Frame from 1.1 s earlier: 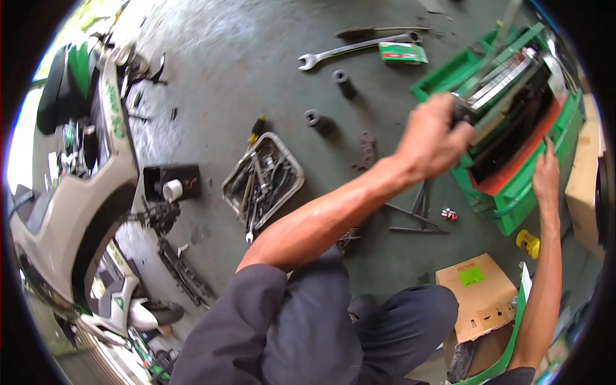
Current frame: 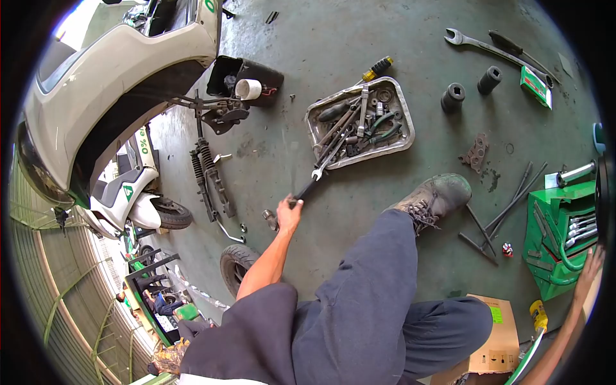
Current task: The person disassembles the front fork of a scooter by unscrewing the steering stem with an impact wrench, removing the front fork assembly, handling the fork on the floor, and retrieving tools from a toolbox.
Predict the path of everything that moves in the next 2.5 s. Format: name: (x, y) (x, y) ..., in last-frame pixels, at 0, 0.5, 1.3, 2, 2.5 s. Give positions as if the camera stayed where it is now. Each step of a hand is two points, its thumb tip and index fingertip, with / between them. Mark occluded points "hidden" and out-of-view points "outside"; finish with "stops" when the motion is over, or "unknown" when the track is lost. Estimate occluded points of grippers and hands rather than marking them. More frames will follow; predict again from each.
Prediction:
T-handle socket wrench with black grip: (300, 195) (307, 214) (322, 353) hidden (158, 344)
left hand: (302, 202)/(291, 194) (311, 228)/(301, 219) (282, 382)/(294, 349) unknown

